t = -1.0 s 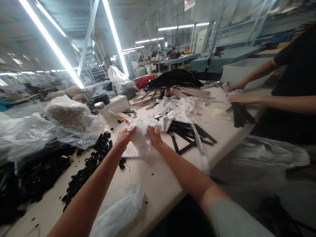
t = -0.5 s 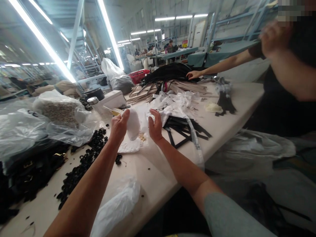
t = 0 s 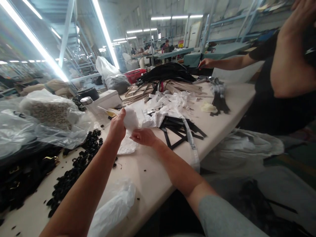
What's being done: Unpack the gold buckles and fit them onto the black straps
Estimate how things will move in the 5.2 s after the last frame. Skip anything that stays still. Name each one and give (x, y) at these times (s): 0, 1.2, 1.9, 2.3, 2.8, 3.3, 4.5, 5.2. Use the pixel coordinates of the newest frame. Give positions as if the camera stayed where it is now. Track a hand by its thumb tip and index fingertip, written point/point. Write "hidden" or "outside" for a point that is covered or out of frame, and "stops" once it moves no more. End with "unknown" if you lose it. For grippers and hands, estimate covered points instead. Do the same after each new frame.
white paper buckle packet: hidden (122, 113) (94, 126) (101, 183) (115, 200) (109, 205) stops
white paper buckle packet: (127, 147) (127, 147) (127, 147) (127, 147) (127, 147) (120, 149) (126, 134) (128, 133)
right hand: (130, 137)/(134, 138) (140, 131)/(140, 126) (121, 139)/(119, 134) (117, 185)/(117, 173) (125, 198)/(122, 194) (125, 158)/(121, 153) (129, 132)/(126, 133) (124, 140)/(124, 132)

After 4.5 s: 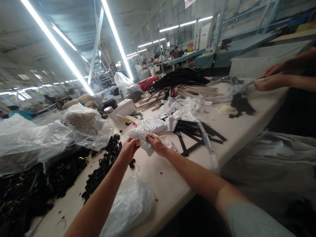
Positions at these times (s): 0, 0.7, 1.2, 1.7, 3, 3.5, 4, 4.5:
white paper buckle packet: (142, 138) (144, 138) (141, 137) (145, 137) (144, 125) (140, 121) (139, 118) (138, 113)
left hand: (140, 140)/(138, 136) (144, 138)/(140, 135) (142, 135)/(139, 132) (145, 137)/(144, 126) (135, 114)/(138, 115) (135, 109)/(139, 111) (134, 106)/(138, 108) (128, 101)/(132, 103)
right hand: (145, 137)/(142, 137) (141, 143)/(140, 137) (142, 144)/(142, 133) (146, 136)/(143, 137) (148, 136)/(150, 134) (154, 128)/(154, 129) (155, 127)/(155, 126) (156, 128)/(155, 128)

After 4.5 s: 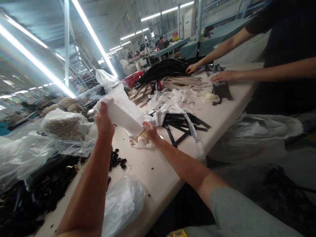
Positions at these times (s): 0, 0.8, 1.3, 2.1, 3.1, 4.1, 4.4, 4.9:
white paper buckle packet: (122, 111) (120, 110) (121, 114) (123, 122) (90, 186) (136, 191) (120, 198) (126, 202)
left hand: (104, 100)/(111, 101) (99, 101)/(107, 100) (96, 110)/(103, 108) (101, 120)/(105, 116) outside/(16, 224) (72, 192)/(76, 184) (110, 156)/(112, 153) (108, 159)/(112, 157)
right hand: (144, 124)/(142, 125) (141, 126)/(140, 126) (140, 124)/(144, 126) (137, 129)/(136, 122) (105, 189)/(103, 183) outside/(107, 221) (121, 235)/(116, 220) (126, 138)/(128, 136)

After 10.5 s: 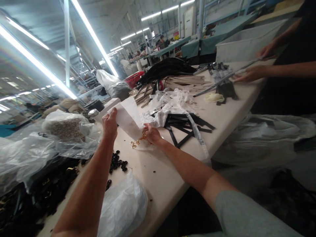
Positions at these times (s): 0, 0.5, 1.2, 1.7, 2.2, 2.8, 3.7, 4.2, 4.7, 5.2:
white paper buckle packet: (128, 118) (119, 112) (92, 143) (110, 207) (115, 208) (124, 206) stops
white paper buckle packet: hidden hidden hidden hidden (124, 133) (131, 127) (119, 129) (113, 155) (118, 150) (121, 153)
left hand: (114, 108)/(117, 112) (102, 101)/(106, 104) (44, 169)/(55, 160) outside (112, 168)/(117, 161) (123, 159)/(127, 157) (126, 159)/(130, 157) (119, 155)/(122, 151) (119, 148)/(118, 145) (124, 140)/(123, 137)
right hand: (147, 132)/(144, 125) (147, 133)/(144, 125) (127, 143)/(121, 142) (122, 200)/(116, 175) (135, 207)/(125, 185) (138, 126)/(138, 125) (125, 126)/(126, 127) (124, 150)/(124, 149) (127, 147)/(126, 146) (124, 153)/(123, 147)

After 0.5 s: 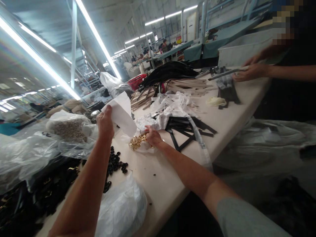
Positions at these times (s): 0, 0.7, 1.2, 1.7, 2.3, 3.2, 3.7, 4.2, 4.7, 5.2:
white paper buckle packet: (122, 114) (95, 144) (109, 210) (114, 211) (123, 209) stops
white paper buckle packet: hidden hidden hidden (126, 136) (132, 129) (121, 131) (114, 157) (120, 152) (122, 155) (130, 150)
left hand: (105, 104)/(110, 106) (48, 169)/(58, 160) outside (113, 170)/(118, 163) (124, 161)/(128, 159) (127, 161)/(131, 160) (120, 156)/(123, 153) (120, 150)/(120, 147) (126, 142)/(124, 139) (131, 140)/(129, 136)
right hand: (149, 136)/(145, 127) (128, 146)/(122, 144) (122, 203)/(116, 177) (135, 211)/(125, 188) (140, 128)/(139, 127) (127, 128)/(127, 129) (125, 152)/(125, 151) (128, 149)/(127, 148) (125, 155)/(125, 149) (133, 143)/(131, 142)

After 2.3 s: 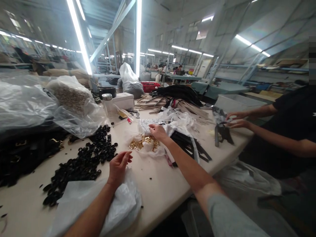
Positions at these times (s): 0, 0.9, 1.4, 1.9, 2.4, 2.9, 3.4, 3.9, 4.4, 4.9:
white paper buckle packet: (145, 126) (134, 123) (131, 145) (139, 144) (139, 147) (143, 146) (149, 147) (151, 146) (151, 130) (150, 116)
left hand: (129, 153)/(131, 153) (130, 155)/(133, 155) (128, 148)/(128, 145) (131, 141)/(129, 138) (136, 136)/(134, 133) (140, 136)/(138, 132) (144, 146)/(144, 134) (145, 140)/(142, 136) (145, 118)/(141, 122) (141, 102)/(136, 109)
right hand: (149, 129)/(147, 128) (137, 123)/(136, 124) (134, 145)/(130, 144) (138, 144)/(134, 143) (135, 149)/(132, 142) (140, 140)/(138, 138) (149, 130)/(141, 134) (151, 129)/(141, 133) (144, 136)/(142, 137) (143, 137)/(143, 136)

